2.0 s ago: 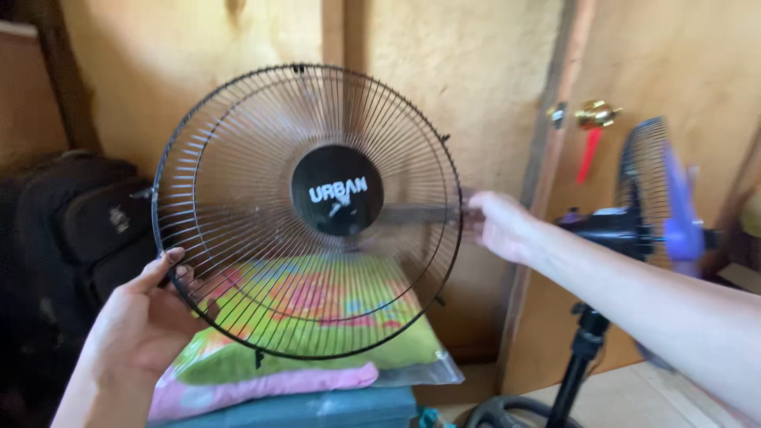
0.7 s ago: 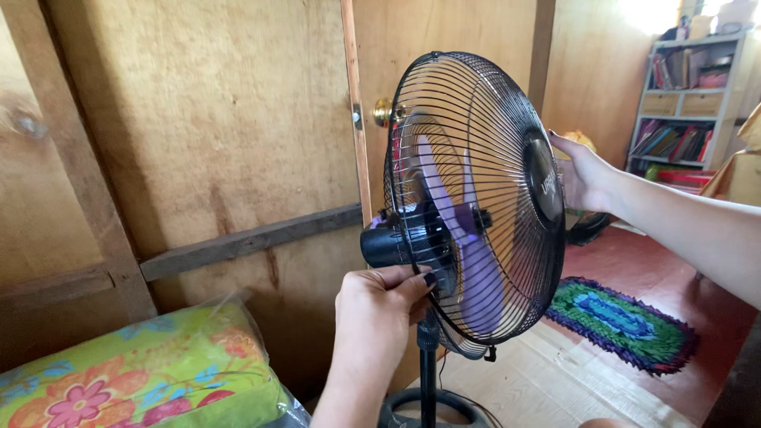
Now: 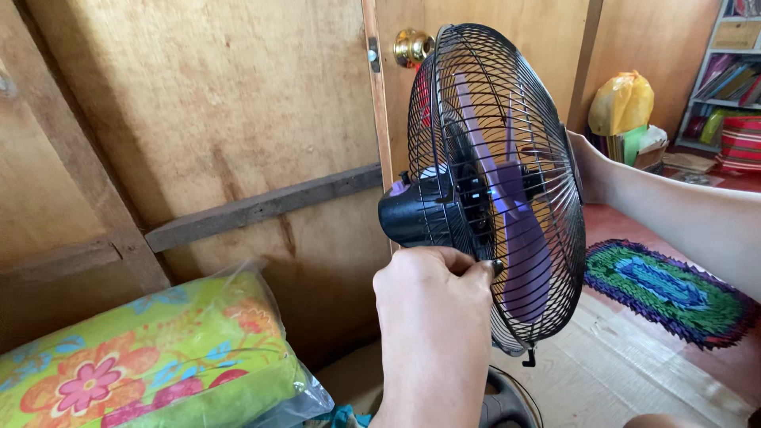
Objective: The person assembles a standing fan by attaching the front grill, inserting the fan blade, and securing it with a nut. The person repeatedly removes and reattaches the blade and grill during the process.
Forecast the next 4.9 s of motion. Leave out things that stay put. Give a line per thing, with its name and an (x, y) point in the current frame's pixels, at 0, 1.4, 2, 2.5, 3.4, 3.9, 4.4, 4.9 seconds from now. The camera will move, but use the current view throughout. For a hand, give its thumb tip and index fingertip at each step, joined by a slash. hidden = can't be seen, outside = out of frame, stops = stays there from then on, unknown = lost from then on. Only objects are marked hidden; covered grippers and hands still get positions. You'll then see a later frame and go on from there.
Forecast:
black wire front fan grill: (514, 188) (520, 202) stops
left hand: (487, 257)/(479, 269) (490, 280)/(459, 283) (475, 256)/(471, 268) (407, 212)/(436, 228) (308, 248)/(345, 213) (299, 270)/(318, 252) (423, 310)/(428, 310) (483, 274)/(458, 282)
right hand: (535, 126)/(514, 147) (583, 139)/(560, 176) (660, 117)/(602, 169) (737, 98)/(639, 163) outside/(671, 134) (720, 172)/(650, 178) (660, 205)/(627, 224) (561, 183)/(538, 207)

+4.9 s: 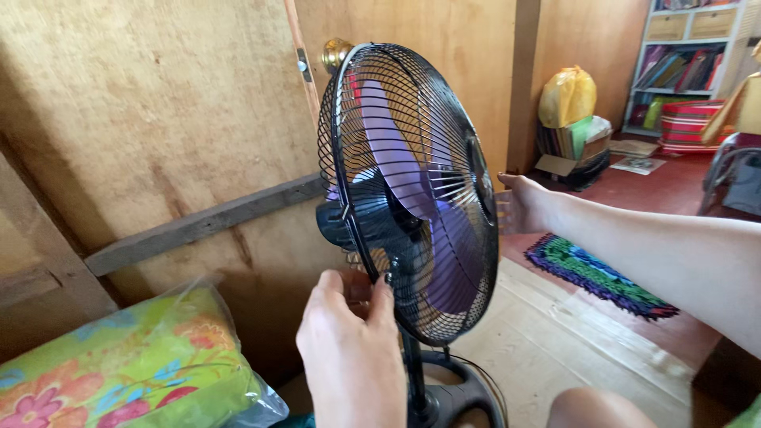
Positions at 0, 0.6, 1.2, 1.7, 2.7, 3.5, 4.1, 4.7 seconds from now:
black wire front fan grill: (421, 193) (427, 193) (436, 194) (462, 181) (521, 111) outside outside outside
left hand: (385, 272)/(365, 281) (378, 276)/(364, 281) (394, 295)/(371, 275) (409, 243)/(397, 226) (438, 198)/(432, 154) outside outside outside
right hand: (497, 176)/(478, 201) (494, 173)/(476, 197) (504, 167)/(486, 187) (530, 132)/(507, 165) (543, 71)/(499, 94) (303, 22)/(284, 45) (177, 259)/(173, 267) (151, 339)/(157, 343)

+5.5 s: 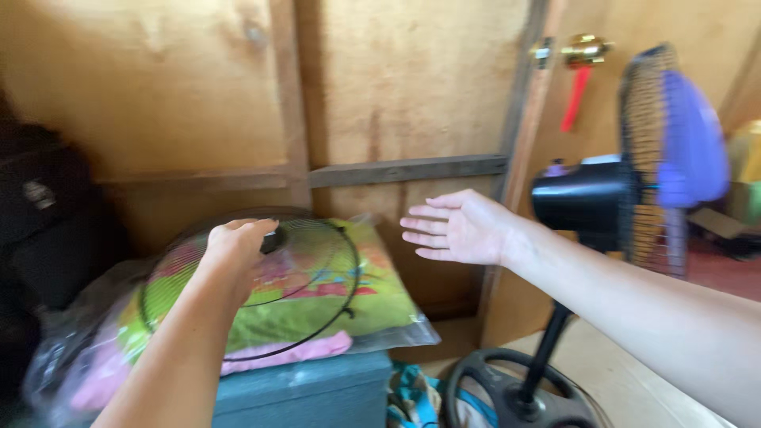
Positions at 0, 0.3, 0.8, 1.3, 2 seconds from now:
black fan blade nut: (720, 190) (720, 190) (720, 190) (703, 199) (701, 198)
left hand: (273, 224)/(271, 224) (412, 192)/(408, 192) (712, 136)/(684, 128) (714, 178)/(703, 159) (689, 175)/(691, 147)
right hand: (431, 202)/(408, 210) (570, 161)/(524, 167) outside (707, 189)/(695, 199) (701, 190)/(698, 207)

